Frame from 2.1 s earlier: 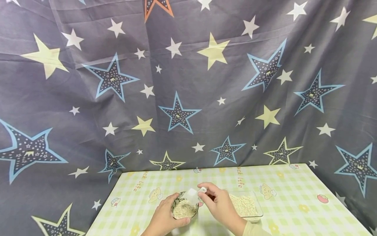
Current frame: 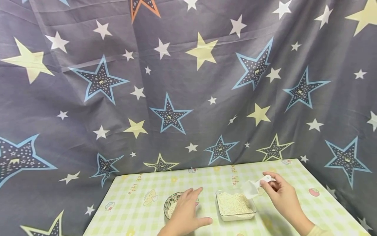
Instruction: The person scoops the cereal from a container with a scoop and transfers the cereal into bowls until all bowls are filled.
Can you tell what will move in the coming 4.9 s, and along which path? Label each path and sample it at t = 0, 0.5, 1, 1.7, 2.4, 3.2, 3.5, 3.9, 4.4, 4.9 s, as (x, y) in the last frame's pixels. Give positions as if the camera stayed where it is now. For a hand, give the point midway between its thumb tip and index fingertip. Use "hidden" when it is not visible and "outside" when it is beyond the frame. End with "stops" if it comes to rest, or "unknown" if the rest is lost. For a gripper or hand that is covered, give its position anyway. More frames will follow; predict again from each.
white plastic scoop: (254, 187) (246, 187) (233, 187) (229, 190) (245, 196) (246, 199) (247, 196) (248, 191) (248, 190) (249, 188)
left hand: (202, 202) (218, 201) (217, 199) (216, 198) (216, 198) (216, 198) (216, 199) (216, 199) (208, 198) (172, 201)
right hand: (255, 177) (246, 179) (233, 179) (227, 181) (244, 185) (251, 192) (254, 193) (257, 189) (257, 187) (257, 182)

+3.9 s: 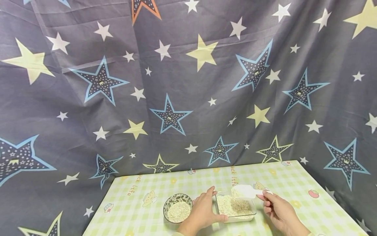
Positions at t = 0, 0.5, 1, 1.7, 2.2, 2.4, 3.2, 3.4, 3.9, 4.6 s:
white plastic scoop: (248, 192) (248, 191) (249, 189) (247, 187) (240, 185) (235, 185) (206, 186) (201, 188) (192, 194) (189, 196)
left hand: (216, 200) (207, 199) (172, 203) (170, 204) stops
right hand: (257, 190) (256, 188) (257, 183) (254, 182) (247, 180) (242, 180) (214, 178) (209, 179) (200, 183) (195, 183)

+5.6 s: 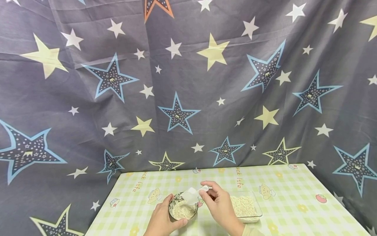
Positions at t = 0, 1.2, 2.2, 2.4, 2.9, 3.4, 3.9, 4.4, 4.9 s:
white plastic scoop: (193, 195) (194, 195) (232, 190) (241, 190) (251, 193) (251, 195) (248, 197) stops
left hand: (175, 204) (176, 204) (176, 205) (176, 205) (181, 204) (207, 204) (221, 203) stops
right hand: (195, 186) (197, 186) (238, 181) (248, 181) (258, 183) (257, 186) (254, 186) (251, 186) (250, 186)

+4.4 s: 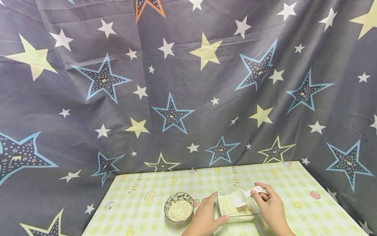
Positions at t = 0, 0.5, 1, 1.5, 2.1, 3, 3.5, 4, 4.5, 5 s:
white plastic scoop: (243, 197) (243, 196) (244, 199) (243, 200) (242, 201) (248, 191) (244, 189) (225, 183) (196, 183) (184, 189)
left hand: (218, 202) (217, 201) (217, 201) (219, 202) (219, 201) (218, 201) (212, 199) (176, 201) (172, 203) (170, 203)
right hand: (246, 185) (245, 185) (248, 186) (249, 190) (246, 191) (256, 191) (252, 185) (231, 178) (203, 175) (189, 177)

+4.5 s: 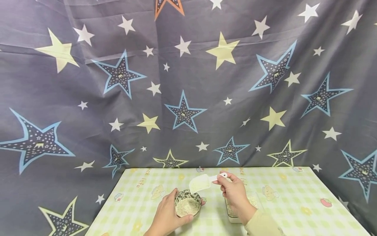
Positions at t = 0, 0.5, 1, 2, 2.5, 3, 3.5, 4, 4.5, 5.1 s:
white plastic scoop: (205, 182) (193, 187) (194, 190) (241, 189) (261, 189) (255, 190) (250, 199) (255, 197) (253, 199) (258, 192)
right hand: (212, 174) (199, 175) (196, 188) (249, 180) (268, 180) (256, 186) (245, 193) (256, 185) (258, 190) (266, 192)

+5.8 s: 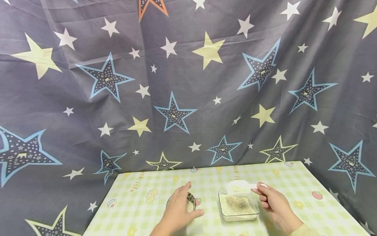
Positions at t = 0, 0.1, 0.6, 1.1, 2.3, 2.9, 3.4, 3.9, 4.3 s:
white plastic scoop: (243, 187) (241, 186) (213, 185) (189, 191) (189, 192) (203, 186) (231, 185) (252, 188) (252, 191)
left hand: (193, 195) (184, 197) (174, 203) (173, 202) (174, 202) (174, 202) (175, 202) (177, 200) (198, 197)
right hand: (251, 183) (248, 182) (220, 178) (196, 179) (190, 187) (209, 175) (238, 176) (260, 180) (259, 181)

